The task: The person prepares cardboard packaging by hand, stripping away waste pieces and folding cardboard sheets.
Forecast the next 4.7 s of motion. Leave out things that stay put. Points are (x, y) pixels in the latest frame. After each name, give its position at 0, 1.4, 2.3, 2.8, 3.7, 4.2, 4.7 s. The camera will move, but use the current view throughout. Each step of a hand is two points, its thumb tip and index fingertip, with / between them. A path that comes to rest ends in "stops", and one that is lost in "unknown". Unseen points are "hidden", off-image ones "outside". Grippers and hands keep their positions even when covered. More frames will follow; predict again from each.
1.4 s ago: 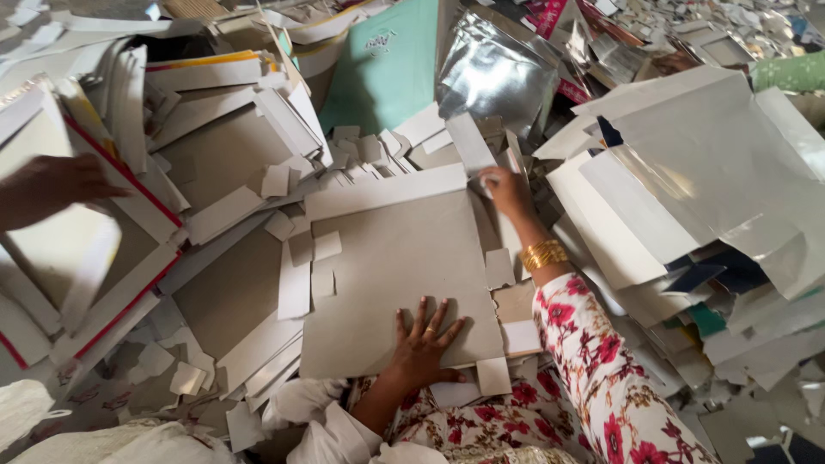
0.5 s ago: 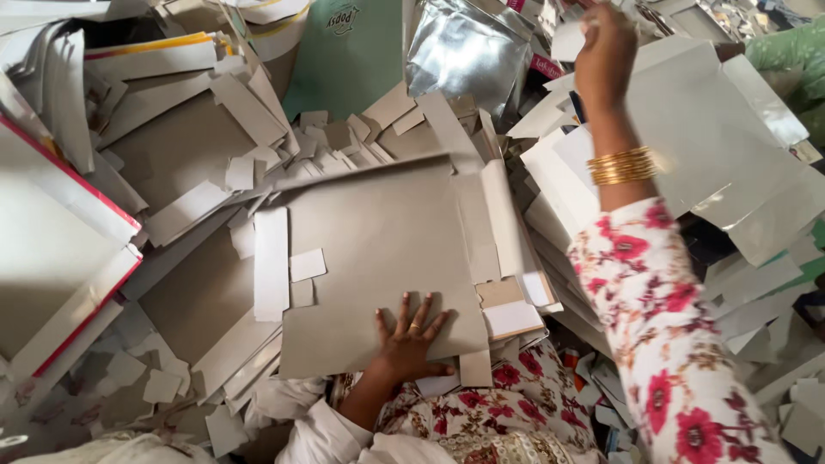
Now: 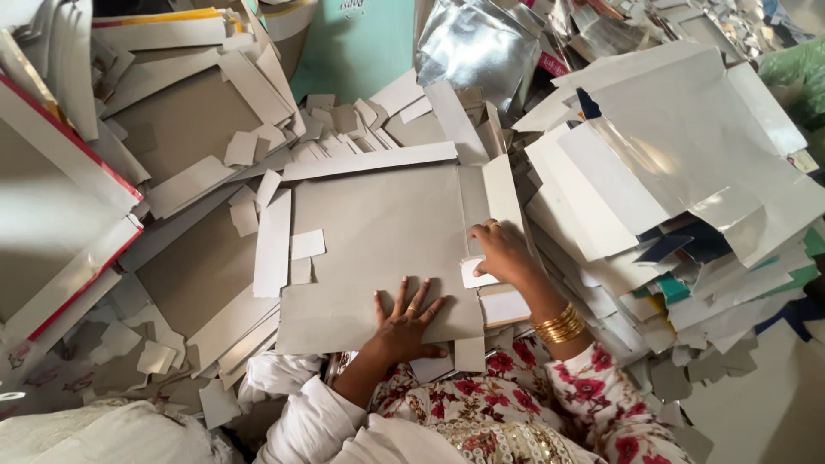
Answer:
grey and white die-cut cardboard sheet: (380, 251) (384, 251) (407, 258) (408, 271) (409, 270) (409, 266) (390, 287)
small white cardboard corner scrap: hidden hidden (285, 188) (285, 188) (287, 192) (278, 196) (152, 259)
left hand: (446, 360)/(443, 297) (453, 364)/(448, 298) (338, 284)/(301, 245) (232, 270)/(209, 233) (310, 215)/(292, 196) (275, 207)/(274, 213) (150, 268)/(157, 277)
right hand: (475, 276)/(476, 246) (488, 266)/(474, 243) (378, 255)/(377, 225) (378, 256)/(375, 227) (377, 256)/(373, 227) (376, 261)/(373, 233) (375, 281)/(366, 252)

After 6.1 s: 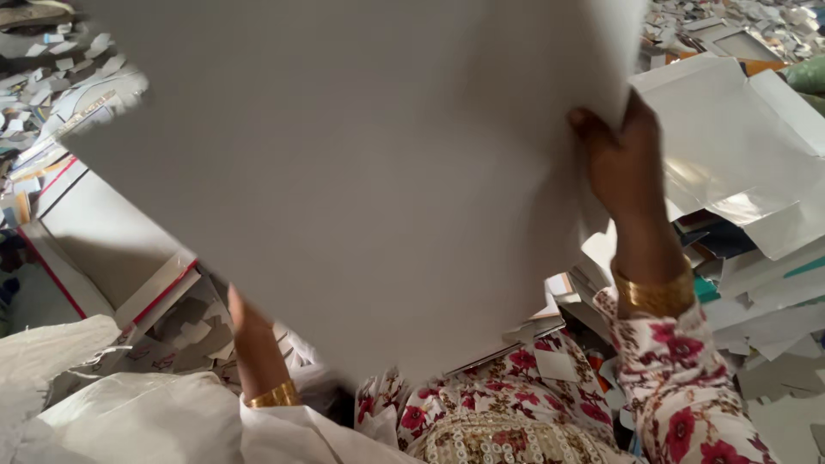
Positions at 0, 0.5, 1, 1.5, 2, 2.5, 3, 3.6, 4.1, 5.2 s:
grey and white die-cut cardboard sheet: (367, 168) (407, 256) (424, 283) (418, 274) (419, 218) (536, 145) (703, 138) (664, 160) (664, 160) hidden
grey notched cardboard sheet with white flaps: (252, 275) (252, 275) (252, 275) (252, 275) (252, 275) (252, 275) (252, 275) (270, 283) (285, 281) (354, 299)
left hand: (215, 251)/(248, 235) (310, 272)/(330, 261) (339, 298)/(314, 269) (322, 292)/(312, 278) (336, 303)/(344, 286) (375, 289)/(373, 267) (373, 287)/(378, 281) (355, 295)/(325, 272) (365, 278)/(372, 275) (436, 292)/(452, 291)
right hand: (579, 124)/(575, 110) (493, 208)/(496, 202) (503, 252)/(508, 235) (508, 248)/(506, 229) (512, 224)/(508, 211) (621, 214)/(640, 192) (766, 202)/outside (466, 271)/(465, 261) (450, 272)/(450, 266) (453, 260)/(463, 231)

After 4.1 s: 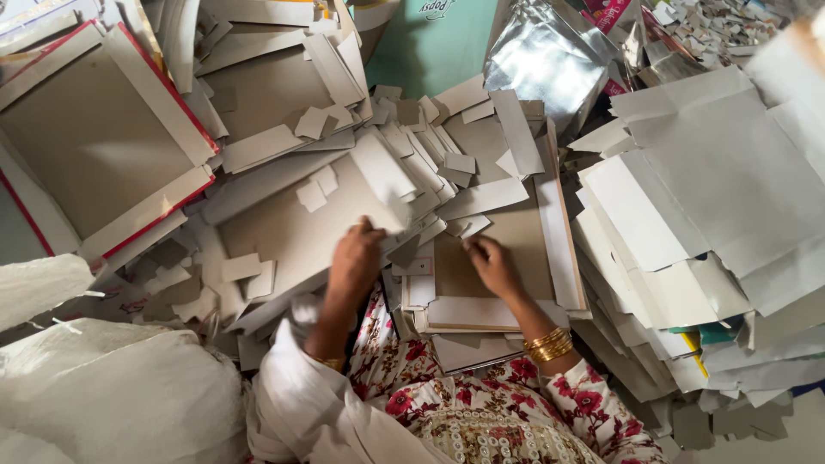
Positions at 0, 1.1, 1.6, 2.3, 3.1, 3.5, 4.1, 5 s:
grey notched cardboard sheet with white flaps: (297, 226) (372, 261) (383, 244) (372, 248) (400, 237) (417, 215) (429, 204) (434, 191)
left hand: (376, 237)/(384, 236) (453, 266)/(468, 267) (457, 290)/(460, 273) (481, 303)/(476, 291) (350, 228)/(318, 196) (372, 253)/(347, 231) (334, 253)/(299, 235) (362, 208)/(350, 182)
right hand: (464, 247)/(465, 242) (469, 235)/(483, 208) (464, 237)/(485, 207) (452, 266)/(450, 265) (483, 267)/(496, 250) (507, 236)/(511, 220) (539, 178)/(561, 159) (403, 277)/(400, 234)

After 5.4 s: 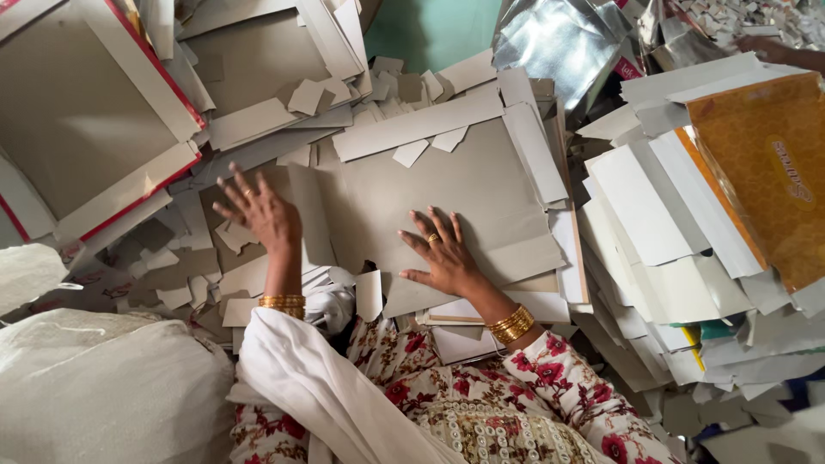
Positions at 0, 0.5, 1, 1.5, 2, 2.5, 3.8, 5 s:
grey notched cardboard sheet with white flaps: (432, 206) (429, 206) (428, 209) (427, 206) (425, 207) (428, 209) (420, 176) (470, 211)
left hand: (267, 200)/(253, 170) (366, 249)/(347, 216) (348, 270)/(329, 250) (311, 272)/(305, 261) (356, 316)/(352, 299) (317, 251)/(291, 226) (332, 193)/(325, 182) (453, 272)/(450, 268)
right hand: (401, 275)/(399, 230) (397, 272)/(396, 230) (395, 278)/(396, 234) (395, 277)/(395, 234) (396, 277)/(396, 233) (394, 277)/(395, 232) (440, 305)/(439, 229) (429, 241)/(420, 218)

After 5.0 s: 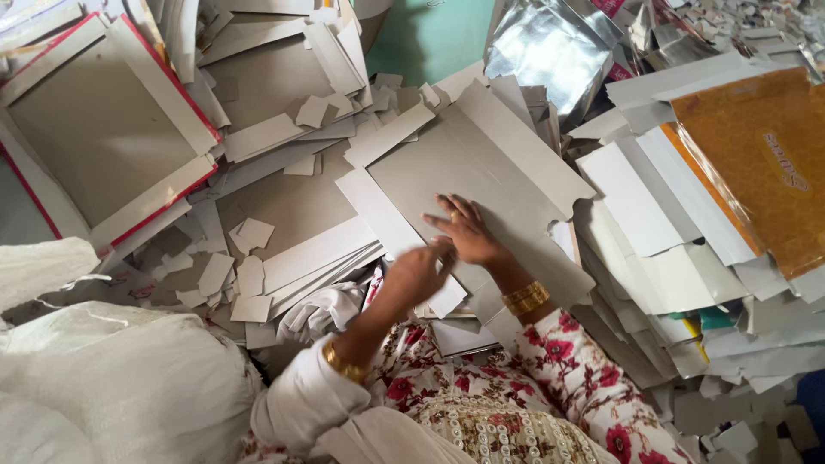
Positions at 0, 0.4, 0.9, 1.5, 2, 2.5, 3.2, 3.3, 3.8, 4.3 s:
grey notched cardboard sheet with white flaps: (470, 206) (467, 214) (459, 212) (453, 222) (452, 217) (472, 229) (474, 228) (474, 226) (461, 229) (458, 230)
left hand: (455, 263)/(453, 261) (423, 233)/(407, 234) (385, 248)/(369, 221) (329, 215)/(312, 197) (272, 212)/(247, 188) (433, 223)/(428, 190) (449, 170)/(418, 140) (462, 166)/(429, 136) (414, 163)/(392, 138) (418, 167)/(405, 147)
right hand: (433, 237)/(425, 215) (435, 260)/(429, 231) (436, 275)/(423, 241) (445, 285)/(427, 255) (444, 287)/(425, 253) (429, 264)/(431, 224) (421, 287)/(405, 258) (423, 289)/(407, 259) (418, 294)/(405, 261) (417, 293)/(400, 258)

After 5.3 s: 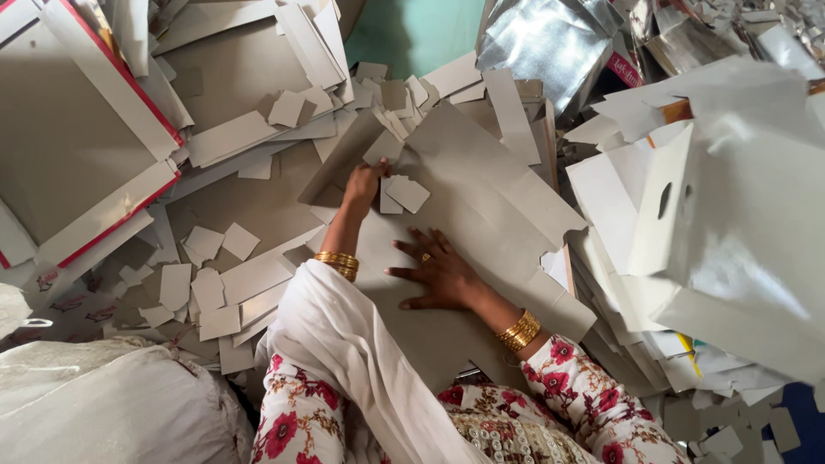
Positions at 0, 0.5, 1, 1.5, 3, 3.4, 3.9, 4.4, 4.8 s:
grey notched cardboard sheet with white flaps: (449, 238) (444, 259) (436, 253) (428, 268) (426, 269) (439, 225) (437, 232) (431, 237) (435, 227)
bunch of small white cardboard scraps: (402, 191) (396, 194) (400, 201) hidden hidden (167, 177) hidden hidden hidden
left hand: (384, 158)/(385, 177) (368, 171)/(371, 179) (387, 180)/(400, 194) (339, 168)/(337, 172) (323, 120)/(322, 128) (158, 163)/(133, 161) (352, 202)/(328, 162) (289, 196)/(291, 194) (245, 222)/(193, 196)
right hand: (402, 308)/(388, 272) (401, 307)/(388, 269) (402, 298)/(393, 261) (398, 292)/(392, 257) (395, 294)/(386, 257) (404, 289)/(398, 250) stops

